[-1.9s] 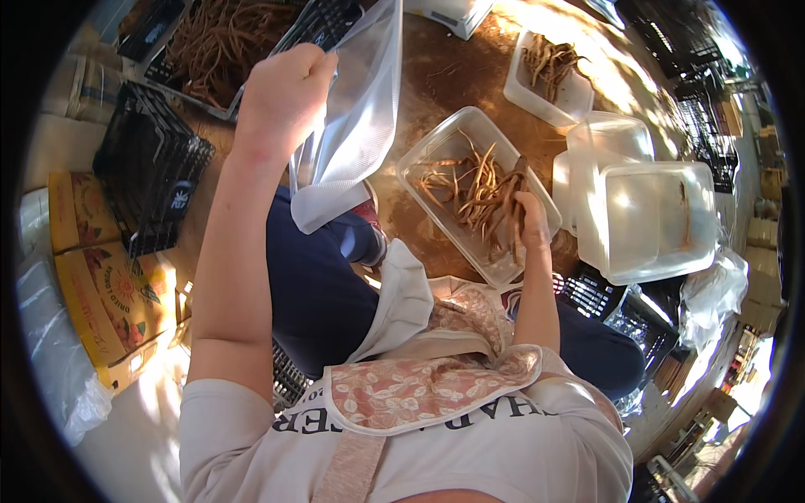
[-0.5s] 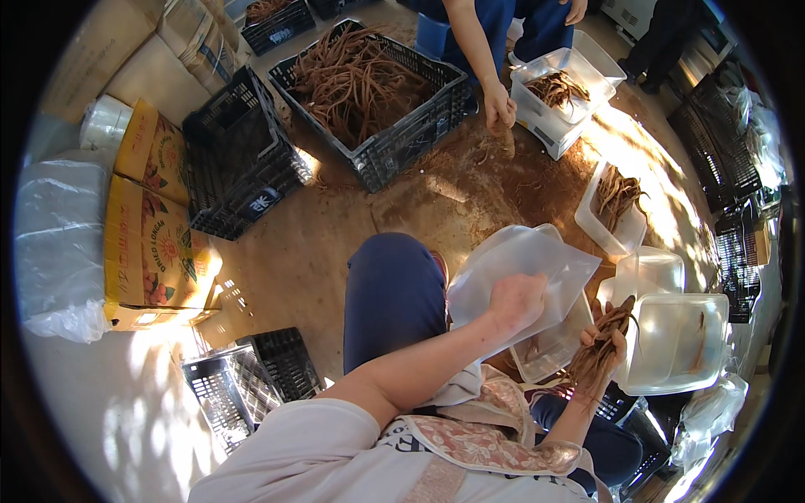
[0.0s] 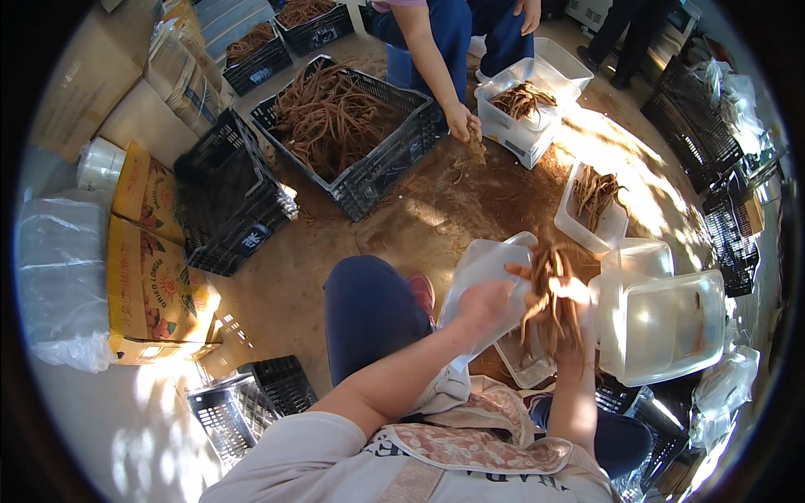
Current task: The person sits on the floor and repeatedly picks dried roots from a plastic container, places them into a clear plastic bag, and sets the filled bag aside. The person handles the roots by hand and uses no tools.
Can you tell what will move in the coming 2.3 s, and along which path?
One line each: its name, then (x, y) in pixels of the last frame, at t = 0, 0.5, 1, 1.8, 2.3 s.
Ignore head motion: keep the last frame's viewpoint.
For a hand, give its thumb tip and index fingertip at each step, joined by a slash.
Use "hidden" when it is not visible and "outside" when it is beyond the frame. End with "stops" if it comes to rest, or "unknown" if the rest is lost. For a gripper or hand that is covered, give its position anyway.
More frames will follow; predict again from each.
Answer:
clear plastic bag: (488, 289) (512, 275) (550, 271) (548, 322) (546, 323)
bunch of dried roots: (550, 296) (528, 341) (545, 311) (534, 301) (537, 287)
left hand: (504, 296)/(505, 295) (533, 306)/(535, 296) (548, 359)/(556, 347) (493, 358)/(502, 350) (552, 383)/(542, 378)
right hand: (555, 277)/(535, 247) (515, 342)/(540, 304) (563, 299)/(561, 283) (557, 288)/(551, 287) (552, 277)/(539, 280)

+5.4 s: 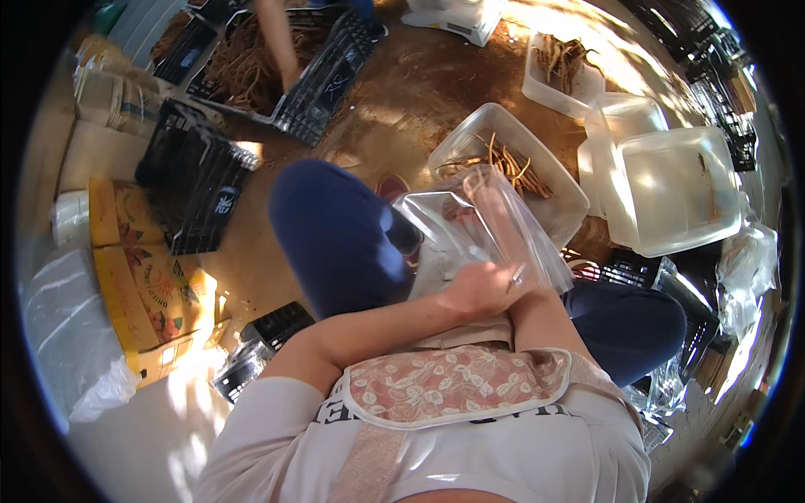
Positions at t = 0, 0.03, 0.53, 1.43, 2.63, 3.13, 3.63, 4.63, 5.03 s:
clear plastic bag: (478, 233) (482, 227) (418, 91) (466, 120) (480, 223) (484, 222) (429, 112) (454, 102) (439, 107)
bunch of dried roots: (459, 211) (460, 208) (421, 100) (443, 113) (427, 208) hidden hidden hidden hidden
bunch of long dried roots: hidden hidden (532, 178) (592, 150) (472, 209) (458, 175) (429, 113) hidden hidden
thick forked dried root: hidden hidden hidden hidden hidden hidden (522, 218) (566, 135) (550, 125)
left hand: (524, 285)/(512, 269) (521, 267)/(508, 252) (362, 9)/(355, 41) (436, 58)/(437, 69) (525, 276)/(524, 240) (499, 212)/(493, 204) (386, 27)/(385, 40) (406, 41)/(398, 70) (393, 55)/(385, 78)
right hand: (482, 217)/(492, 216) (480, 216)/(491, 214) (562, 166)/(562, 160) (598, 174)/(580, 154) (508, 269)/(514, 264) (484, 215)/(487, 213) (537, 206)/(542, 201) (558, 186)/(571, 168) (596, 152)/(608, 126)

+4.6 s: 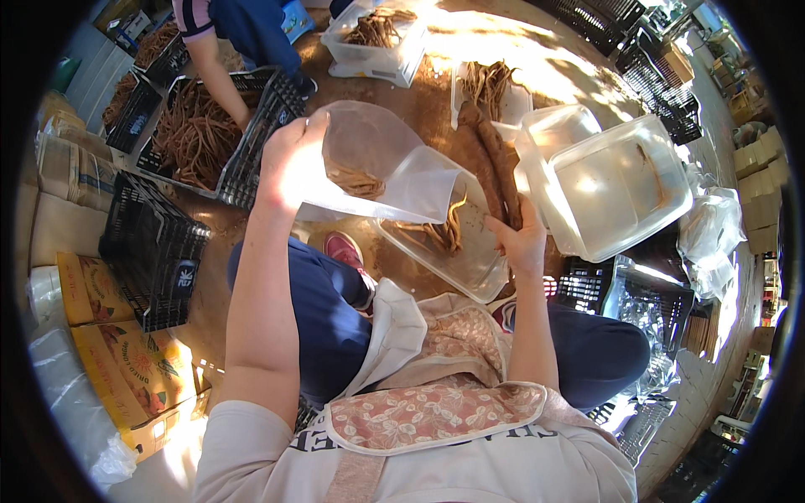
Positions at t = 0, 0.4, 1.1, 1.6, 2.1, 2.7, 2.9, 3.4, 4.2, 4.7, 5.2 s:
clear plastic bag: (375, 163) (362, 170) (337, 198) (352, 204) (355, 203) (361, 224) (376, 241) (382, 273) (384, 289) (395, 269) (398, 290)
thick forked dried root: (491, 170) (470, 166) (389, 123) (464, 130) (496, 177) (444, 277) (420, 315) (407, 272) (393, 286) (390, 255) hidden
left hand: (321, 112)/(319, 140) (312, 127)/(310, 148) (296, 156)/(295, 170) (308, 159)/(310, 162) (312, 169)/(315, 160) (319, 171)/(319, 178) (347, 196)/(347, 200) (451, 300)/(443, 272) (444, 317)/(436, 293) (427, 317)/(431, 289) (426, 333)/(426, 313)
right hand: (490, 220)/(502, 199) (522, 180)/(529, 153) (441, 145)/(437, 127) (478, 168)/(449, 158) (516, 182)/(477, 191) (470, 301)/(443, 286) (436, 317)/(443, 339) (427, 255)/(420, 270) (410, 277)/(408, 291) (399, 270)/(397, 282) (381, 287)/(384, 296)

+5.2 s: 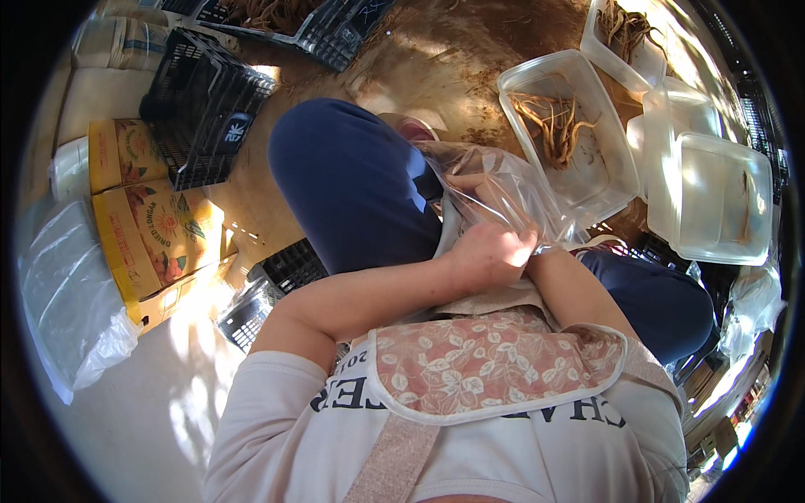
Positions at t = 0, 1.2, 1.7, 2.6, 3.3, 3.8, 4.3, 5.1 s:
clear plastic bag: (501, 195) (497, 195) (499, 191) (529, 178) (502, 154) (523, 166) (500, 194) (489, 192)
bunch of thin curly dried roots: (558, 130) (558, 130) (558, 130) (558, 130) (546, 119) (638, 168) (586, 258) (546, 204)
left hand: (516, 255)/(522, 232) (531, 253)/(529, 243) (527, 252)/(527, 240) (490, 142)/(485, 143) (451, 108)/(454, 116) (487, 117)/(479, 124) (523, 155)/(519, 150) (532, 223)/(532, 196)
right hand: (474, 184)/(472, 194) (489, 187)/(492, 191) (485, 183)/(490, 185) (566, 136)/(587, 131) (538, 145)/(560, 124) (631, 155)/(608, 148) (563, 241)/(570, 258) (542, 166)/(528, 167)

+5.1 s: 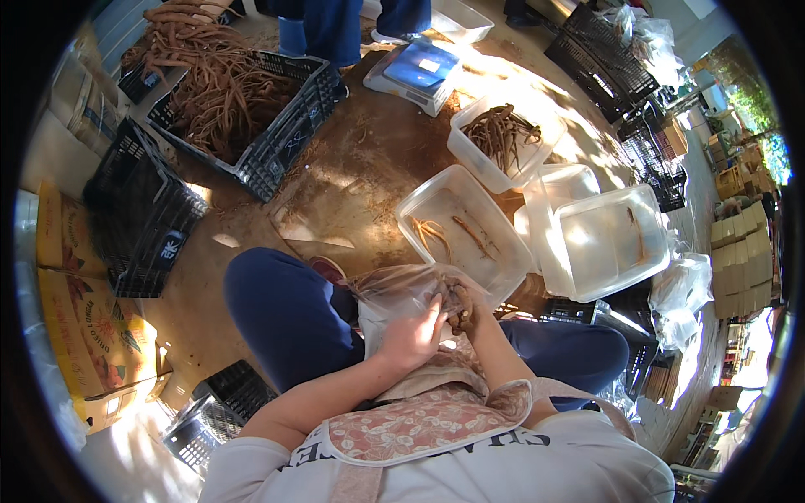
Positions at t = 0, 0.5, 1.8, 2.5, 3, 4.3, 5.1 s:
clear plastic bag: (402, 302) (426, 308) (406, 305) (414, 302) (414, 281) (425, 317) (443, 310)
few small dried root pieces: (453, 235) (453, 235) (453, 235) (451, 231) (431, 240) hidden hidden
left hand: (442, 319)/(438, 298) (443, 321)/(443, 304) (443, 315)/(437, 322) (419, 283)/(414, 294) (421, 283)/(418, 288) (480, 313)/(456, 327) (447, 261)/(440, 272)
right hand: (443, 273)/(432, 276) (428, 284)/(418, 281) (399, 280)/(387, 275) (472, 227)/(478, 220) (438, 234)/(448, 223) (415, 330)/(416, 324) (429, 315)/(435, 319)

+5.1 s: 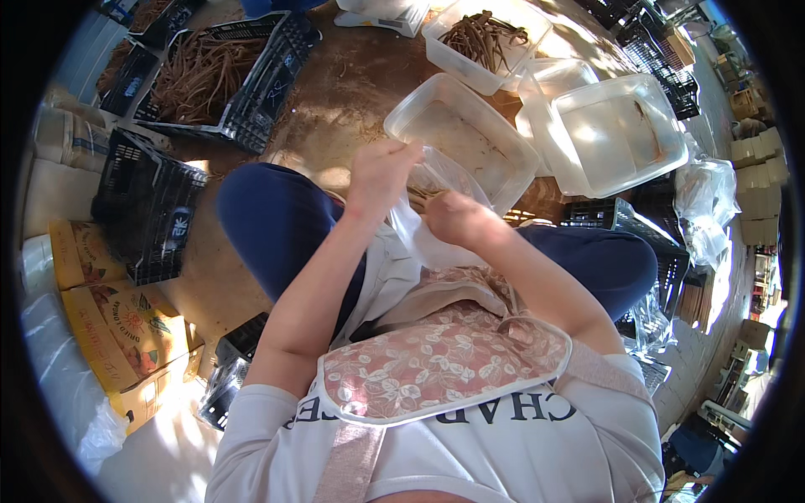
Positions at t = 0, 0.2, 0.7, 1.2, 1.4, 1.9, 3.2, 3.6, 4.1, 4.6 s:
clear plastic bag: (434, 207) (441, 189) (475, 152) (573, 134) (588, 151) (580, 113) (532, 67) (536, 92) (537, 115) (571, 114)
left hand: (427, 152)/(424, 167) (412, 124)/(407, 138) (439, 78)/(445, 69) (525, 121)/(525, 85) (553, 131)/(550, 125) (545, 73)/(548, 91) (511, 26)/(507, 54) (519, 42)/(515, 66) (532, 70)/(525, 94) (574, 58)/(568, 71)
right hand: (427, 221)/(437, 227) (496, 242)/(506, 212) (518, 187)/(517, 175) (647, 141)/(628, 146) (649, 140)/(634, 145) (598, 149)/(620, 113) (655, 107)/(665, 100) (597, 93)/(602, 47) (542, 126)/(541, 100) (574, 122)/(583, 114)

